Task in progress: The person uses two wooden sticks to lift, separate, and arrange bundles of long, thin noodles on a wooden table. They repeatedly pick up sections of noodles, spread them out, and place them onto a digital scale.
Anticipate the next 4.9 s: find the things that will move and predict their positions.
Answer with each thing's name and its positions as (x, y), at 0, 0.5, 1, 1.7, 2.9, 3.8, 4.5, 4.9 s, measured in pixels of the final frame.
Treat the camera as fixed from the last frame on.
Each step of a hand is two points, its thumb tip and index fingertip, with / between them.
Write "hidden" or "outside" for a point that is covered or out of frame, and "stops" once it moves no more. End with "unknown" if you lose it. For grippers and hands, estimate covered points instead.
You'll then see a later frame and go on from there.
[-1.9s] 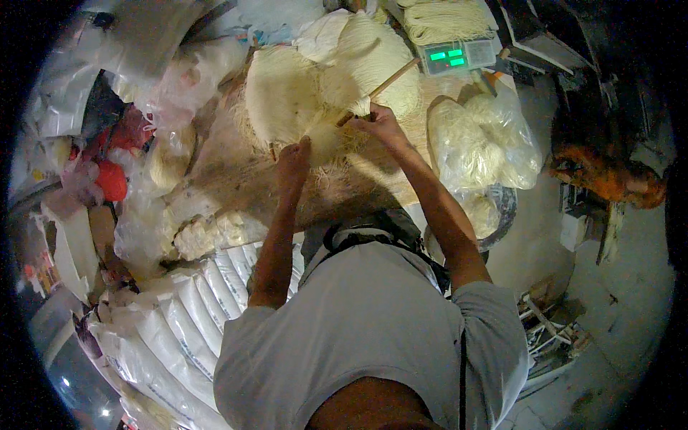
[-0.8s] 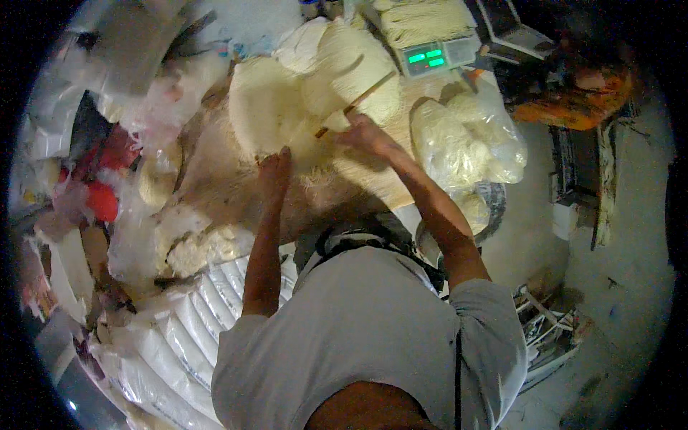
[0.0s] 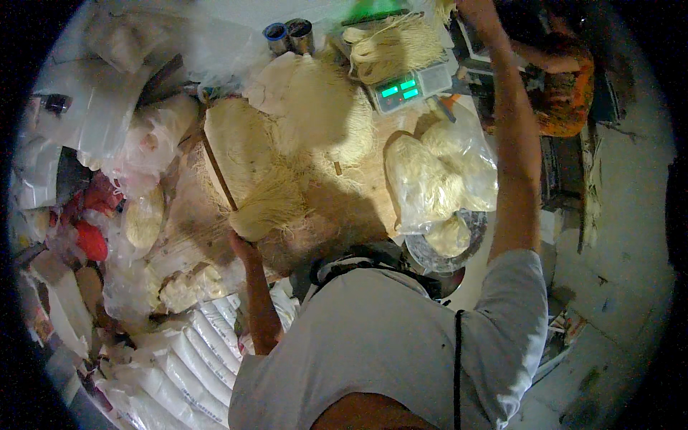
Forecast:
wooden stick: (218, 171) (253, 155) (299, 140) (317, 146) (323, 137) (263, 156) (272, 155) (279, 156)
large draped bundle of noodles: (263, 210) (262, 208) (271, 198) (278, 200) (280, 191) (263, 211) stops
small bunch of noodles: (443, 13) (385, 61) hidden hidden hidden hidden hidden hidden
left hand: (231, 229)/(239, 220) (236, 219)/(246, 217) (262, 214)/(263, 226) (263, 213)/(265, 231) (265, 202)/(267, 215) (237, 223)/(239, 224) (241, 216)/(243, 222) (244, 216)/(247, 222)
right hand: outside (379, 81)/(379, 66) (290, 192)/(286, 177) (303, 188)/(298, 185) (312, 171)/(310, 173) (403, 53)/(404, 40) (384, 89)/(385, 93) (398, 57)/(403, 45)

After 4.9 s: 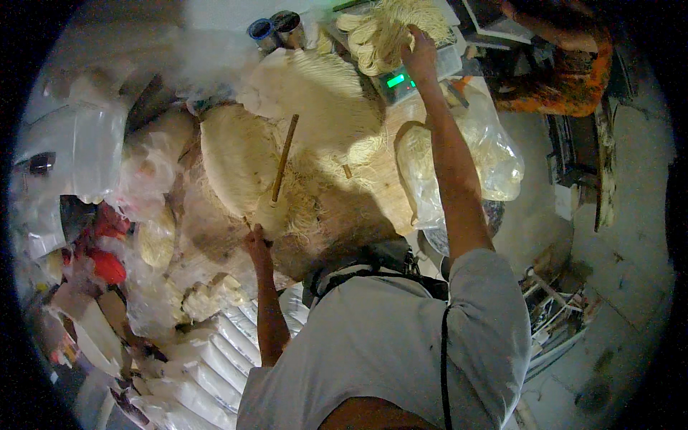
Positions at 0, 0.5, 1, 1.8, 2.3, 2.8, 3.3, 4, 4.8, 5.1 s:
wooden stick: (285, 158) (289, 148) (292, 156) (300, 148) (302, 135) (301, 140) (302, 148) (317, 138) (332, 127) (322, 157)
large draped bundle of noodles: (274, 215) (276, 210) (280, 215) (287, 207) (284, 197) (290, 199) (286, 214) (293, 202) (294, 203) (287, 209)
small bunch of noodles: hidden hidden hidden hidden hidden hidden (301, 187) (331, 164) (317, 170) (318, 175)
left hand: (256, 225)/(260, 230) (267, 230)/(273, 238) (272, 234)/(277, 245) (278, 226)/(284, 239) (292, 221)/(295, 230) (298, 218)/(298, 221) (276, 231)/(282, 237) (272, 205)/(275, 223) (274, 211)/(274, 224) (267, 215)/(266, 227)
right hand: (403, 42)/(408, 28) (300, 186)/(301, 168) (389, 90)/(394, 84) (394, 54)/(391, 47) (360, 120)/(357, 110) (298, 186)/(301, 181) (307, 178)/(301, 172) (339, 144)/(337, 142) (326, 178)/(322, 167) (333, 175)/(336, 162)

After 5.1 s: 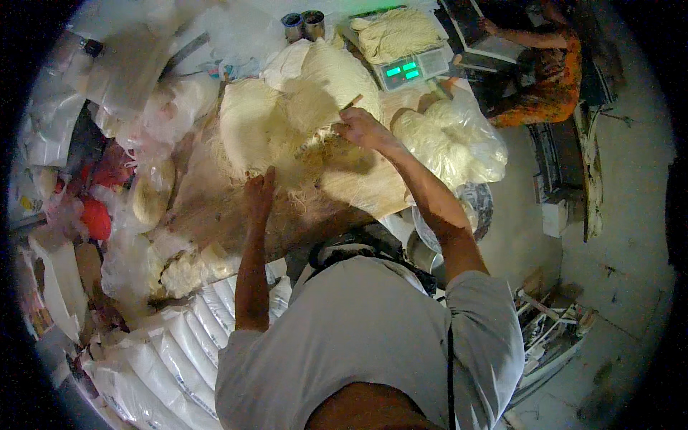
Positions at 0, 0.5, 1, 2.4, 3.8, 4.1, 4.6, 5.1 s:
wooden stick: (331, 124) (341, 132) (219, 142) (320, 116) (351, 109) stops
large draped bundle of noodles: (292, 168) (291, 167) (274, 178) (294, 167) (307, 164) (308, 161) stops
small bunch of noodles: (328, 129) (350, 124) (450, 5) hidden hidden hidden hidden hidden
left hand: (274, 168)/(269, 185) (266, 171)/(264, 192) (243, 192)/(251, 182) (277, 179)/(282, 189) (297, 168)/(290, 185) (297, 166)/(290, 184) (294, 163)/(290, 180) (292, 157)/(289, 177)
right hand: (341, 129)/(345, 120) (377, 114)/(373, 99) outside (313, 142)/(311, 132) (328, 155)/(327, 151) (331, 147)/(328, 143) (328, 150)/(325, 144) (332, 137)/(331, 135)

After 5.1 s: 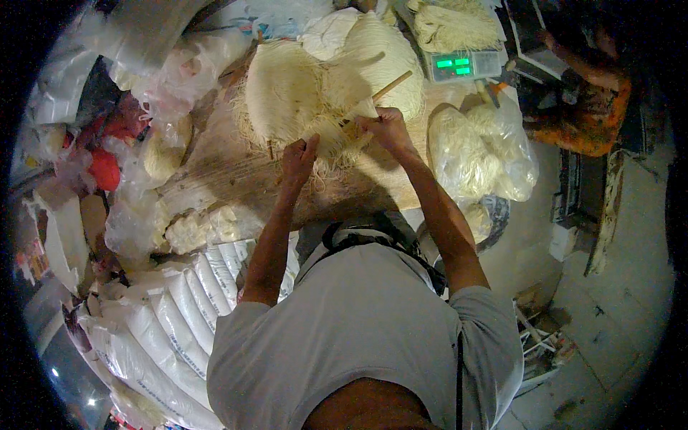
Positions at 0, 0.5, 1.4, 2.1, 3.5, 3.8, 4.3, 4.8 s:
wooden stick: (384, 92) (356, 113) (246, 120) (312, 109) (365, 100) (368, 99) (373, 95) (326, 104)
large draped bundle of noodles: (332, 138) (320, 141) (291, 157) (297, 157) (320, 148) (324, 149) (328, 142) (304, 151)
small bunch of noodles: (364, 110) (381, 98) (482, 13) hidden hidden hidden hidden hidden
left hand: (316, 136)/(310, 155) (300, 141)/(290, 148) (256, 171)/(266, 163) (279, 163)/(282, 167) (301, 153)/(298, 174) (305, 155)/(299, 174) (309, 145)/(305, 168) (276, 156)/(278, 159)
right hand: (362, 121)/(361, 118) (384, 100)/(382, 104) (492, 2)/(498, 3) (399, 72)/(402, 61) (346, 138)/(339, 138) (351, 138)/(344, 137) (363, 127)/(358, 123) (492, 39)/(483, 39)

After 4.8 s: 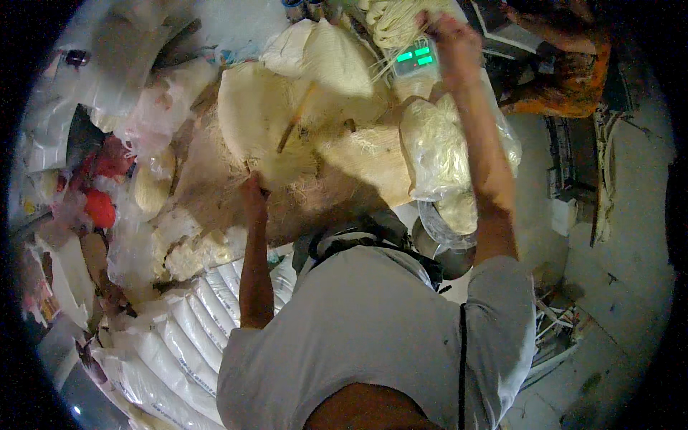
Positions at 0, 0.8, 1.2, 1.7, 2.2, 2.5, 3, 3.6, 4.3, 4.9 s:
wooden stick: (296, 117) (290, 118) (306, 116) (304, 123) (323, 109) (323, 108) (325, 106) (219, 143) (247, 138) (286, 111)
large draped bundle of noodles: (282, 167) (275, 169) (282, 167) (278, 171) (290, 168) (286, 167) (287, 168) (264, 175) (275, 171) (279, 158)
small bunch of noodles: hidden hidden hidden hidden (310, 147) (306, 147) (310, 141) (414, 49) (417, 16) hidden
left hand: (255, 175)/(258, 177) (260, 182)/(264, 194) (275, 188)/(277, 198) (268, 188)/(271, 198) (273, 182)/(275, 196) (268, 181)/(272, 195) (272, 174)/(275, 188) (235, 183)/(244, 174) (233, 195)/(241, 191) (263, 173)/(266, 178)
right hand: (435, 21)/(428, 23) (372, 63)/(373, 51) (295, 149)/(296, 138) (292, 169)/(299, 165) (315, 139)/(315, 140) (306, 147)/(316, 150) (310, 136)/(310, 136) (453, 19)/(449, 29) (398, 9)/(406, 5) (320, 105)/(315, 91)

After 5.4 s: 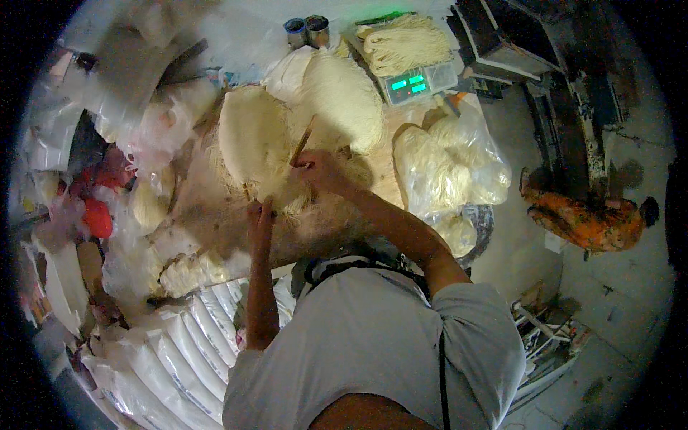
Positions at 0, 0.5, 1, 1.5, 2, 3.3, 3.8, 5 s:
wooden stick: (302, 142) (313, 139) (315, 136) (322, 135) (241, 157) (299, 148) (295, 150) (277, 157)
large draped bundle of noodles: (282, 187) (284, 190) (285, 185) (291, 180) (266, 196) (277, 191) (274, 191) (269, 198)
left hand: (271, 202)/(269, 211) (271, 197)/(267, 216) (271, 196)/(270, 214) (279, 188)/(273, 204) (234, 204)/(244, 200) (270, 206)/(268, 220) (265, 207)/(265, 218) (244, 203)/(250, 213)
right hand: (296, 169)/(296, 165) (305, 164)/(301, 166) (303, 173)/(301, 172) (324, 158)/(321, 155) (504, 11)/(493, 8) (285, 178)/(286, 172) (290, 177)/(290, 172) (461, 36)/(450, 35)

